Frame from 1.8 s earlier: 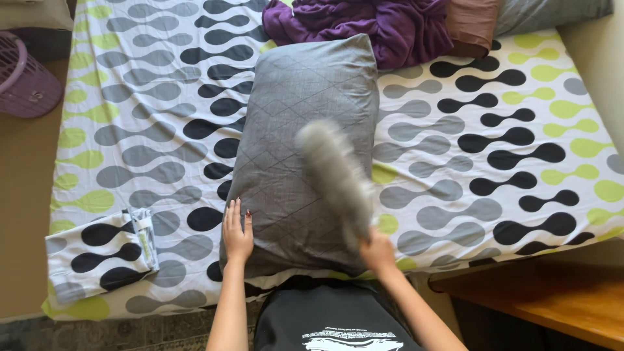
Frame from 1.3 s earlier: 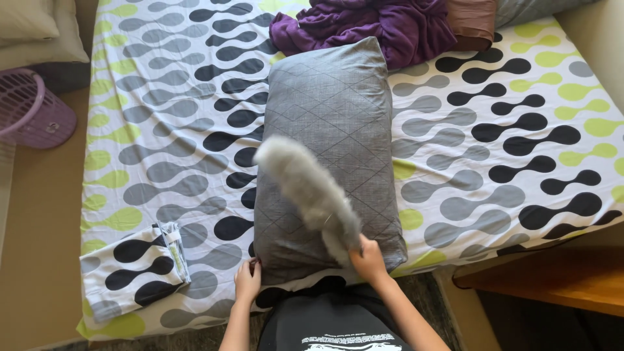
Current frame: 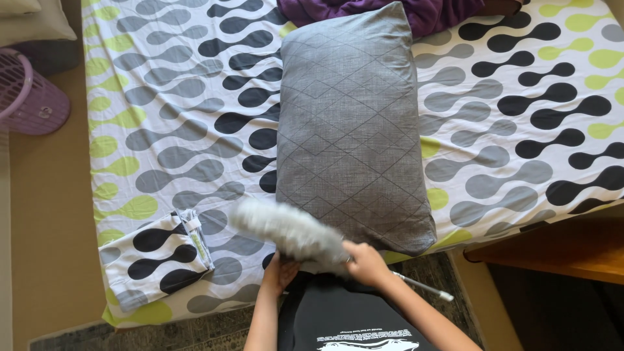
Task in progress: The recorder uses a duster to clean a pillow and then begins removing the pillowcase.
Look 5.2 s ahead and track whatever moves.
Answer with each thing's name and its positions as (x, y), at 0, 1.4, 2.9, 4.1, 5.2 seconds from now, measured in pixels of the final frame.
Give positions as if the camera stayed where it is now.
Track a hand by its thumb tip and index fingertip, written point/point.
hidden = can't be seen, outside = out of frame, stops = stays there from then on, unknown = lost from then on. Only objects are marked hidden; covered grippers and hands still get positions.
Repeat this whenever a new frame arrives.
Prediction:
fluffy gray duster: (293, 234) (364, 149) (361, 155) (403, 97) (354, 157)
left hand: (277, 249)/(285, 254) (274, 250)/(271, 250) (318, 201)/(300, 195) (320, 199)/(301, 192) (367, 182)/(339, 152)
right hand: (345, 261)/(338, 253) (371, 197)/(375, 193) (411, 165)/(410, 158) (418, 143)/(416, 142) (406, 173)/(393, 168)

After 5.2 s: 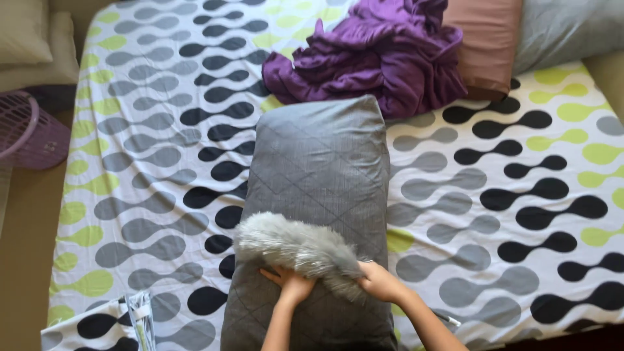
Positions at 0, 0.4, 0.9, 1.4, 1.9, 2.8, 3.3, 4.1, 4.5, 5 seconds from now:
fluffy gray duster: (300, 250) (322, 212) (319, 249) (408, 200) (336, 245) (373, 160) (386, 174) (300, 322) (353, 209) (384, 161)
left hand: (320, 269)/(289, 237) (330, 259)/(279, 232) (318, 263)/(293, 238) (326, 259)/(285, 230) (335, 278)/(297, 243) (341, 283)/(289, 244) (339, 283)/(288, 244) (273, 302)/(255, 283) (257, 298)/(245, 285) (247, 293)/(236, 281)
right hand: (354, 275)/(342, 265) (369, 253)/(364, 239) (379, 295)/(368, 271) (419, 259)/(420, 252) (391, 269)/(388, 253) (410, 206)/(408, 193) (397, 233)/(399, 228) (375, 325)/(357, 308) (380, 268)/(384, 263) (378, 201)/(377, 207)

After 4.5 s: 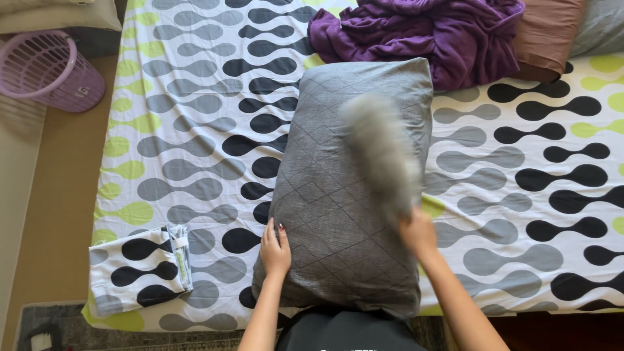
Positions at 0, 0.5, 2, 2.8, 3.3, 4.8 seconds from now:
fluffy gray duster: (382, 158) (419, 112) (323, 175) (349, 181) (296, 254) (480, 201)
gray diamond-pattern pillow: (349, 183) (349, 183) (349, 183) (349, 183) (363, 157) (425, 135)
left hand: (282, 229)/(272, 219) (273, 225)/(263, 215) (261, 236)/(261, 233) (272, 245)/(272, 243) (277, 257)/(277, 252) (340, 120)/(329, 108)
right hand: (402, 215)/(406, 211) (409, 151)/(405, 159) (365, 206)/(364, 199) (384, 231)/(383, 222) (341, 294)/(335, 274) (502, 247)/(496, 238)

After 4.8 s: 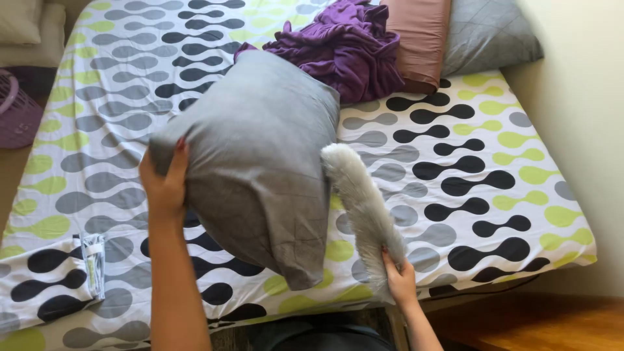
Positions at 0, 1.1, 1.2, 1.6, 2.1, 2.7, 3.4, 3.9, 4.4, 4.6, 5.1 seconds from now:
fluffy gray duster: (366, 214) (436, 189) (437, 176) (252, 331) (431, 179) (314, 200) (271, 248) (416, 182) (253, 220) (189, 301) (380, 209)
gray diamond-pattern pillow: (261, 156) (320, 162) (309, 168) (306, 168) (306, 183) (307, 177) (292, 182) (288, 185) (281, 188) (272, 182) (236, 194)
left hand: (184, 147)/(178, 137) (294, 317)/(298, 306) (306, 326)/(302, 314) (278, 347)/(268, 349) (257, 301)/(260, 305) (239, 284)/(252, 307) (208, 265)/(205, 275) (205, 264)/(206, 272) (204, 269)/(202, 272) (207, 272)/(207, 278) (209, 273)/(212, 281)
right hand: (385, 254)/(383, 248) (435, 220)/(437, 221) (429, 223)/(430, 222) (327, 318)/(309, 305) (420, 201)/(424, 203) (358, 234)/(360, 223) (331, 281)/(326, 268) (412, 225)/(416, 222) (300, 264)/(295, 251) (268, 304)/(253, 289) (398, 245)/(400, 251)

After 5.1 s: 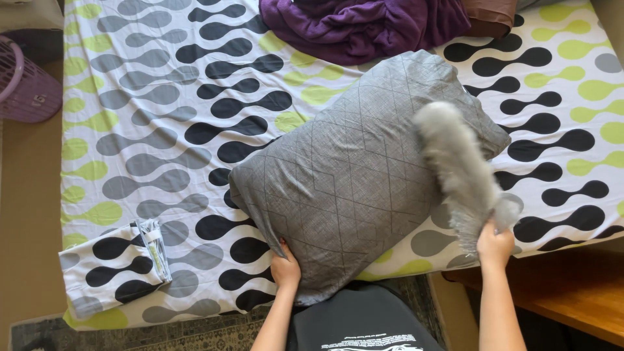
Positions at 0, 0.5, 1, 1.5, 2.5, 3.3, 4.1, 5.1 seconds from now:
fluffy gray duster: (463, 174) (288, 204) (302, 192) (500, 156) (387, 147) (319, 200) (441, 105) (399, 122)
gray diamond-pattern pillow: (361, 174) (381, 164) (372, 172) (355, 175) (355, 166) (369, 152) (369, 166) (367, 164)
left hand: (285, 242)/(285, 248) (290, 248)/(288, 250) (290, 245)/(286, 248) (281, 237)/(262, 235) (331, 211)/(314, 194) (339, 215)/(324, 202) (345, 211)/(330, 195) (341, 223)/(327, 203)
right hand: (487, 212)/(485, 218) (319, 244)/(322, 242) (338, 222)/(335, 225) (489, 190)/(494, 191) (428, 181)/(425, 184) (389, 211)/(372, 195) (454, 153)/(457, 146) (420, 166)/(421, 152)

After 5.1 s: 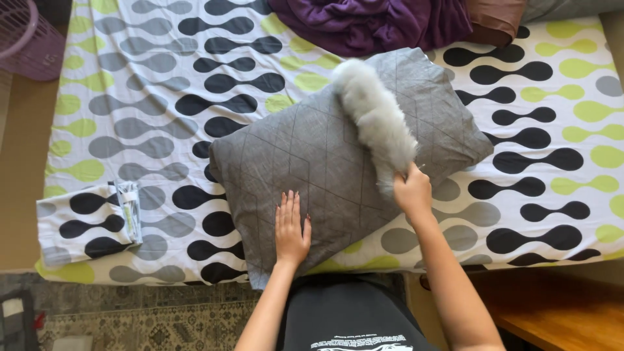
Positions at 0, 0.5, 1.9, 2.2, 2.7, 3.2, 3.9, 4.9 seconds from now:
fluffy gray duster: (378, 122) (200, 245) (290, 232) (325, 218) (447, 173) (293, 234) (476, 155) (382, 152)
gray diamond-pattern pillow: (341, 161) (349, 157) (356, 173) (353, 170) (339, 155) (334, 141) (325, 160) (332, 155)
left hand: (307, 218)/(295, 196) (298, 253)/(294, 223) (272, 266)/(258, 244) (272, 261)/(261, 245) (269, 254)/(265, 250) (259, 247)/(267, 245) (247, 252)/(234, 246) (264, 215)/(238, 224)
right hand: (394, 170)/(398, 156) (257, 247)/(260, 242) (338, 272)/(333, 256) (384, 259)/(378, 230) (454, 227)/(459, 224) (363, 266)/(359, 242) (470, 194)/(469, 192) (392, 208)/(395, 204)

